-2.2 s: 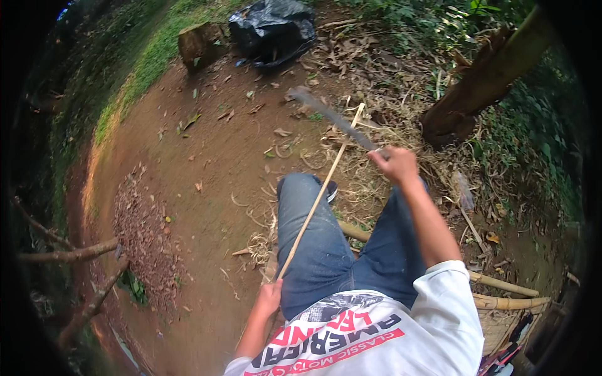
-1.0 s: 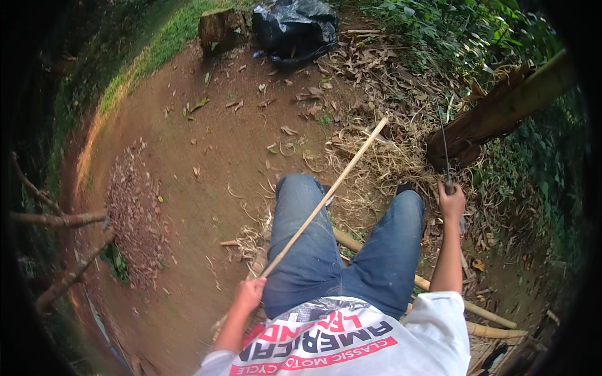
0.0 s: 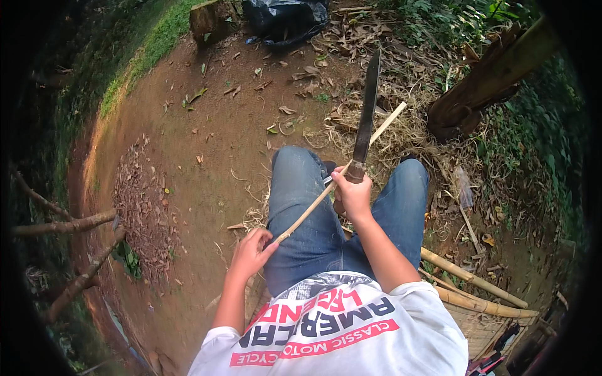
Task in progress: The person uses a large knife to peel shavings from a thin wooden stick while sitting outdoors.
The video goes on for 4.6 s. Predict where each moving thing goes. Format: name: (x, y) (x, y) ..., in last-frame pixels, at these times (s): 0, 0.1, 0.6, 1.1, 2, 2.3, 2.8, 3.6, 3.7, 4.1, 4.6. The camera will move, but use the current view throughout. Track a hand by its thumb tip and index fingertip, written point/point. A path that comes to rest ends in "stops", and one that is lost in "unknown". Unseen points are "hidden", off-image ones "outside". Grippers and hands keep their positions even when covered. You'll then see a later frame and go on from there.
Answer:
large knife: (365, 130) (365, 128) (360, 125) (284, 176) (298, 176) (297, 172) (307, 161) (300, 154) (292, 161) (329, 138) (294, 165)
thin wooden stick: (303, 217) (304, 217) (315, 203) (285, 208) (276, 227) (276, 224) (278, 225) (279, 218) stops
left hand: (278, 244)/(270, 237) (293, 230)/(287, 221) (322, 200)/(318, 216) (289, 204)/(285, 214) (290, 207)/(284, 218) (291, 205)/(285, 216) (292, 202)/(287, 214) (291, 202)/(285, 212) (291, 202)/(285, 212) (292, 202)/(284, 213) (287, 203)/(282, 213)
right hand: (332, 173)/(335, 173) (333, 174)/(336, 174) (346, 181)/(345, 176) (315, 205)/(335, 202) (327, 192)/(354, 188) (325, 190)/(352, 187) (332, 181)/(358, 181) (323, 184)/(347, 184) (318, 189)/(342, 187) (350, 159)/(374, 161) (327, 177)/(353, 175)

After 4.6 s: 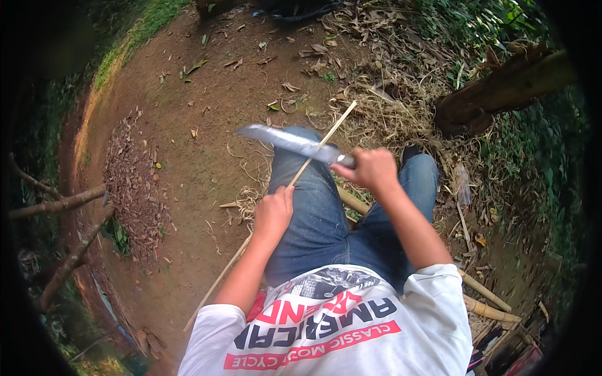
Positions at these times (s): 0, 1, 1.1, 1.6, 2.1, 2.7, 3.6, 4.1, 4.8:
large knife: (303, 147) (412, 91) (440, 98) (310, 126) (302, 148) (295, 145) (315, 141) (307, 135) (341, 109)
thin wooden stick: (277, 203) (283, 195) (283, 193) (280, 191) (280, 189) (277, 195) (278, 195) (278, 195) (281, 190)
left hand: (293, 187)/(285, 197) (292, 184)/(287, 194) (293, 183)/(287, 193) (290, 177)/(279, 196) (289, 173)/(275, 192) (291, 178)/(278, 197) unknown
right hand: (339, 163)/(365, 162) (410, 124)/(416, 142) (429, 128)/(425, 150) (336, 172)/(348, 179) (336, 167)/(360, 162) (327, 164)/(351, 162) (351, 158)/(376, 155) (343, 154)/(368, 156) (365, 135)/(391, 142)

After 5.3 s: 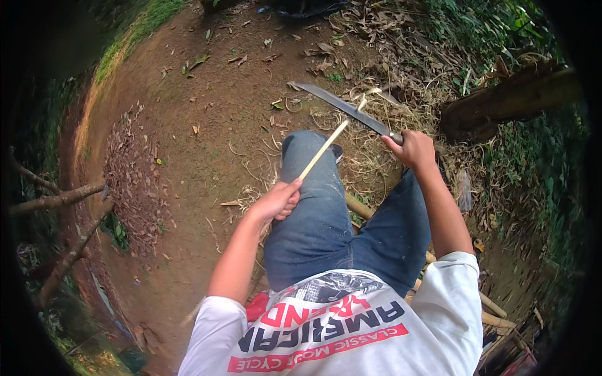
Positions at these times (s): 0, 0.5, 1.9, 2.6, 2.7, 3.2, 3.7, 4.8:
large knife: (352, 112) (356, 107) (367, 127) (312, 159) (316, 158) (379, 144) (352, 124) (314, 133)
thin wooden stick: (279, 203) (279, 197) (284, 189) (293, 198) (293, 199) (293, 191) (293, 192) (291, 196)
left hand: (298, 179)/(286, 199) (294, 178)/(282, 200) (287, 182)/(285, 199) (306, 182)/(298, 196) (303, 183)/(296, 198) (302, 181)/(298, 197) stops
right hand: (377, 140)/(401, 147) (374, 143)/(396, 146) (370, 194)/(386, 184) (349, 182)/(376, 177) (358, 172)/(383, 170) (389, 168)/(407, 173) (362, 179)/(373, 167) (340, 167)/(364, 170)

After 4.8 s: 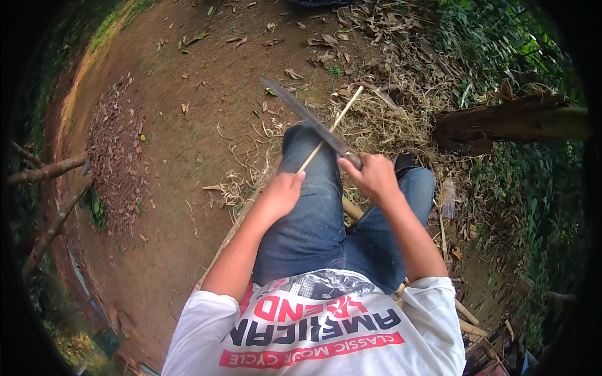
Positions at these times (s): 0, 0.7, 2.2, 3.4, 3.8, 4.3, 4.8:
large knife: (317, 125) (320, 115) (439, 131) (308, 141) (348, 117) (325, 125) (342, 108)
right hand: (340, 163)/(362, 169) (349, 145)/(370, 150) (426, 173)/(435, 175) (342, 169)/(366, 170) (370, 153)/(390, 160) (357, 150)/(378, 154) (363, 137)/(382, 143)

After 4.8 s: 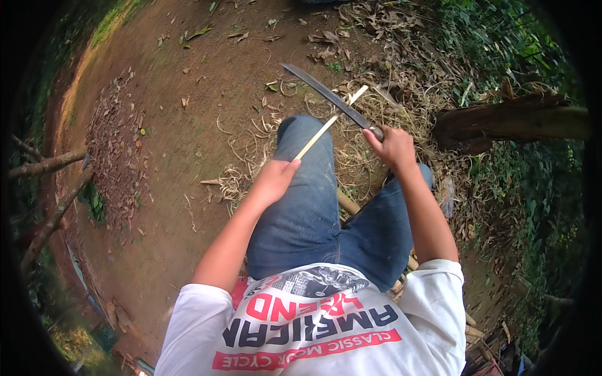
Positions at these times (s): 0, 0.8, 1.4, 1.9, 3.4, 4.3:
large knife: (339, 102) (324, 121) (344, 100) (306, 132) (332, 115) (330, 100)
right hand: (359, 132)/(379, 138) (361, 143)/(382, 146) (375, 134)/(391, 139) (350, 147)/(371, 145) (368, 139)/(388, 140) (361, 136)/(380, 138)

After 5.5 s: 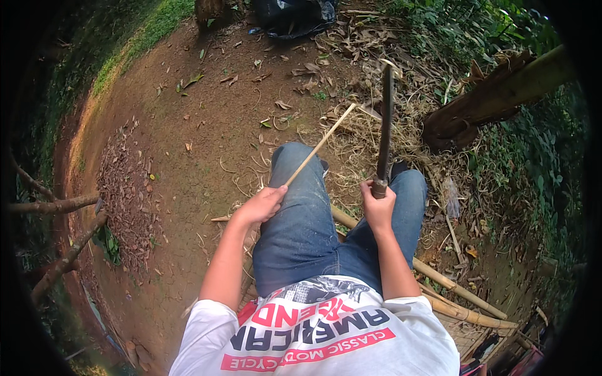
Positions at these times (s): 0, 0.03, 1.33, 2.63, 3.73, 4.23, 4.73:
large knife: (386, 136) (379, 135) (395, 118) (342, 121) (425, 138) (430, 149) (432, 155)
thin wooden stick: (272, 200) (272, 200) (274, 208) (281, 207) (300, 208) (303, 212) (312, 215)
left hand: (285, 187)/(277, 206) (285, 187)/(276, 205) (281, 197)/(274, 214) (291, 203)/(281, 216) (270, 363)/outside outside (253, 242)/(241, 244)
right hand: (362, 183)/(364, 185) (358, 183)/(361, 185) (415, 157)/(420, 156) (328, 178)/(340, 191) (379, 168)/(381, 169) (388, 176)/(391, 176) (393, 174)/(394, 176)

